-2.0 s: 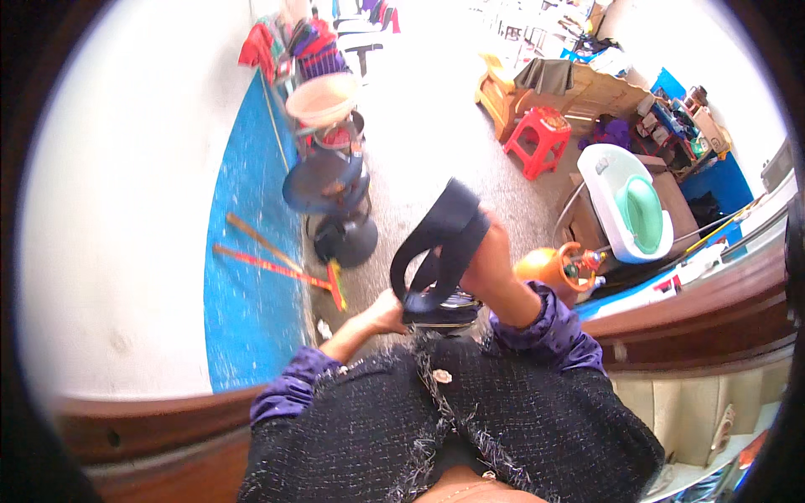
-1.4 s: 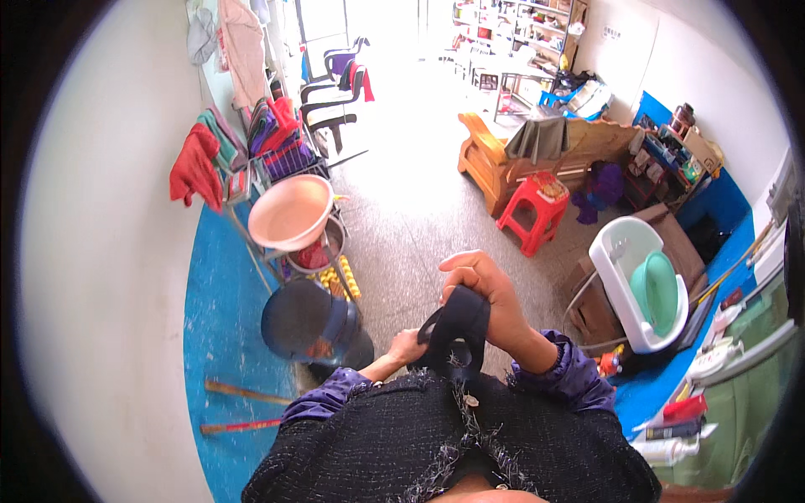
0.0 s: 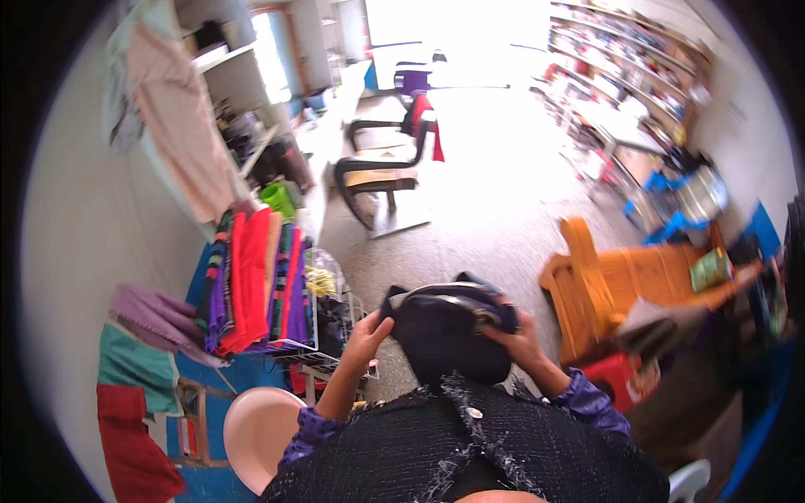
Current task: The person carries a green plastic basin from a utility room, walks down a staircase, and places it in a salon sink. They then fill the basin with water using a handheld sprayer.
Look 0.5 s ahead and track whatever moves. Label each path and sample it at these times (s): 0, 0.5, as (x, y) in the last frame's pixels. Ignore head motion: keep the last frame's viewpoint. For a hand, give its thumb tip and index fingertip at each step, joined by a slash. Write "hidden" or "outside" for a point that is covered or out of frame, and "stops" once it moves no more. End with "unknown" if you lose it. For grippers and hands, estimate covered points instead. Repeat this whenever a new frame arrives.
black bag with strap: (450, 332) (486, 192)
left hand: (391, 319)/(394, 315) (377, 290)/(379, 284)
right hand: (485, 330)/(487, 303) (523, 181)/(524, 163)

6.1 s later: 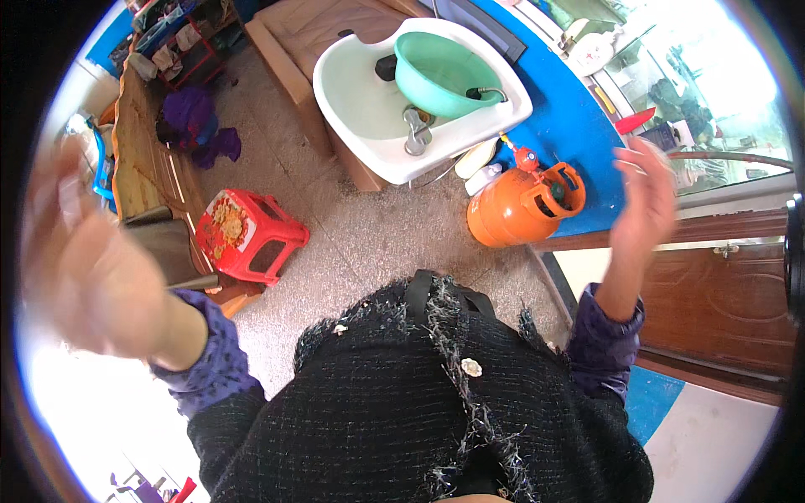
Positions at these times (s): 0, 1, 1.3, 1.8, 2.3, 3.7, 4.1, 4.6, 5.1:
black handheld sprayer: (475, 93) (495, 110) (494, 118) (496, 123) (496, 125) (486, 116) (484, 116) (479, 105) (469, 109)
right hand: (634, 170)/(634, 151) (509, 107)/(503, 101) (499, 126)/(492, 121) (501, 129)/(494, 121) (500, 130)/(494, 122) (491, 126)/(486, 117) (488, 127)/(482, 116) (483, 120)/(478, 110) (471, 121)/(465, 109)

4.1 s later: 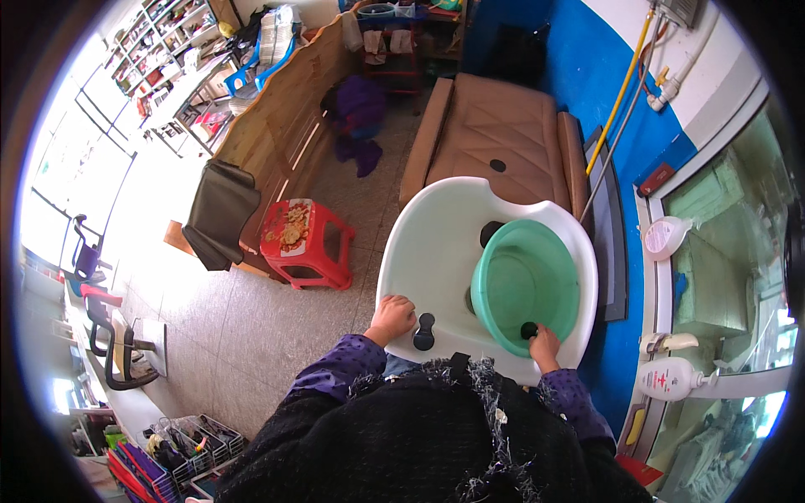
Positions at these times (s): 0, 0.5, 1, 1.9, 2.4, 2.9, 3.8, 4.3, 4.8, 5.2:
black handheld sprayer: (530, 331) (530, 321) (518, 316) (556, 278) (548, 289) (509, 291) (546, 284) (545, 278) (551, 286) (522, 272)
left hand: (411, 313)/(410, 310) (411, 302)/(410, 300) (403, 295)/(410, 289) (514, 240)/(522, 253) (491, 225)/(491, 227) (463, 258)/(469, 243) (512, 249)/(513, 258) (529, 254)/(528, 262) (535, 268)/(534, 275) (534, 270)/(521, 279)
right hand: (535, 337)/(540, 324) (534, 330)/(539, 317) (523, 322)/(529, 307) (551, 298)/(575, 273) (535, 296)/(556, 279) (497, 300)/(521, 278) (532, 288)/(549, 273) (536, 284)/(551, 267) (537, 288)/(556, 275) (533, 290)/(537, 277)

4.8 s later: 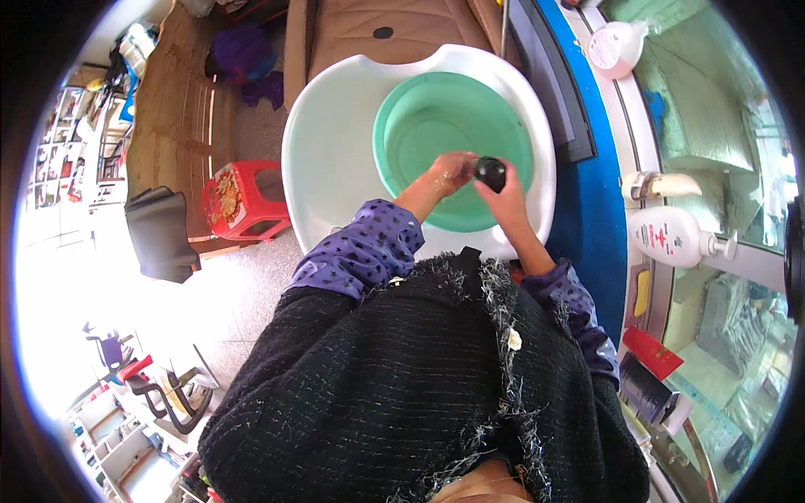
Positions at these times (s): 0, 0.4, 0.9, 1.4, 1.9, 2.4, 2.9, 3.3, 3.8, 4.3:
black handheld sprayer: (491, 174) (454, 164) (476, 182) (476, 192) (473, 193) (459, 181) (452, 178) (462, 188) (464, 189) (467, 193)
left hand: (472, 152)/(476, 158) (467, 158)/(460, 169) (491, 187)/(474, 181) (490, 204)/(472, 184) (487, 203)/(469, 183) (476, 187)/(452, 177) (469, 184)/(445, 174) (479, 196)/(458, 182) (480, 197)/(458, 181) (480, 204)/(464, 182)
right hand: (472, 183)/(494, 157) (472, 183)/(473, 165) (489, 136)/(477, 143) (475, 152)/(479, 156) (480, 158)/(466, 136) (481, 163)/(462, 140) (480, 173)/(460, 152) (492, 140)/(468, 145) (520, 132)/(468, 135) (523, 131)/(470, 133)

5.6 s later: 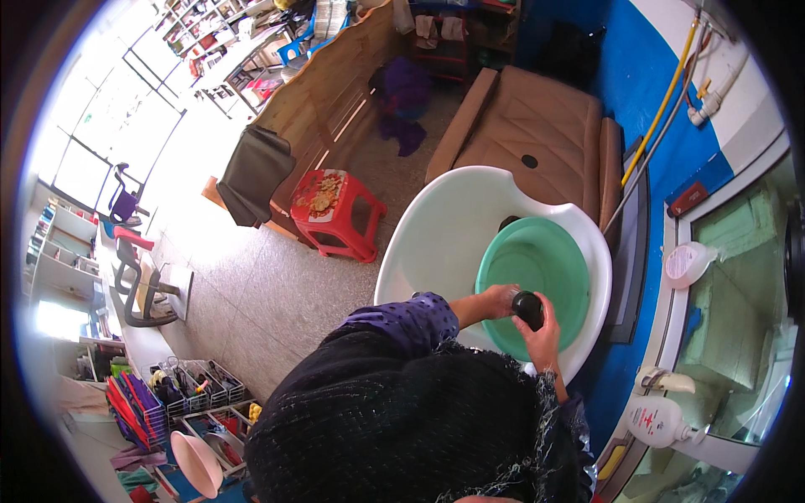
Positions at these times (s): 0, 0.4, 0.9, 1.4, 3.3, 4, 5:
black handheld sprayer: (528, 309) (526, 314) (523, 316) (525, 317) (518, 307) (541, 305) (552, 310)
left hand: (522, 293)/(525, 300) (520, 302)/(523, 299) (519, 288)/(525, 296) (519, 308)/(524, 300) (506, 301)/(511, 293) (510, 269)/(515, 279) (523, 274)/(514, 277)
right hand: (516, 319)/(536, 294) (515, 323)/(536, 299) (514, 325)/(533, 301) (514, 325)/(536, 301) (507, 318)/(528, 295) (528, 313)/(551, 295) (538, 318)/(560, 298)

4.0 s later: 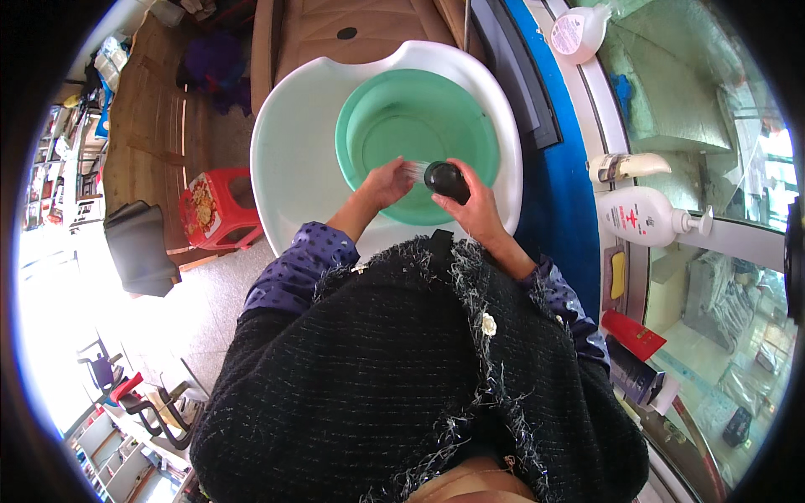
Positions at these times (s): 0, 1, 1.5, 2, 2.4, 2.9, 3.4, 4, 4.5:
black handheld sprayer: (445, 180) (458, 180) (458, 185) (448, 193) stops
left hand: (401, 158)/(412, 163) (415, 155)/(408, 163) (400, 170)/(401, 166) (411, 169)/(401, 171) stops
right hand: (437, 198)/(451, 163) (447, 199)/(460, 162) (448, 201)/(460, 166) (439, 211)/(449, 172) (437, 216)/(446, 175) (438, 214)/(447, 174) (437, 215)/(445, 175) (433, 222)/(440, 178) (435, 215)/(443, 175)

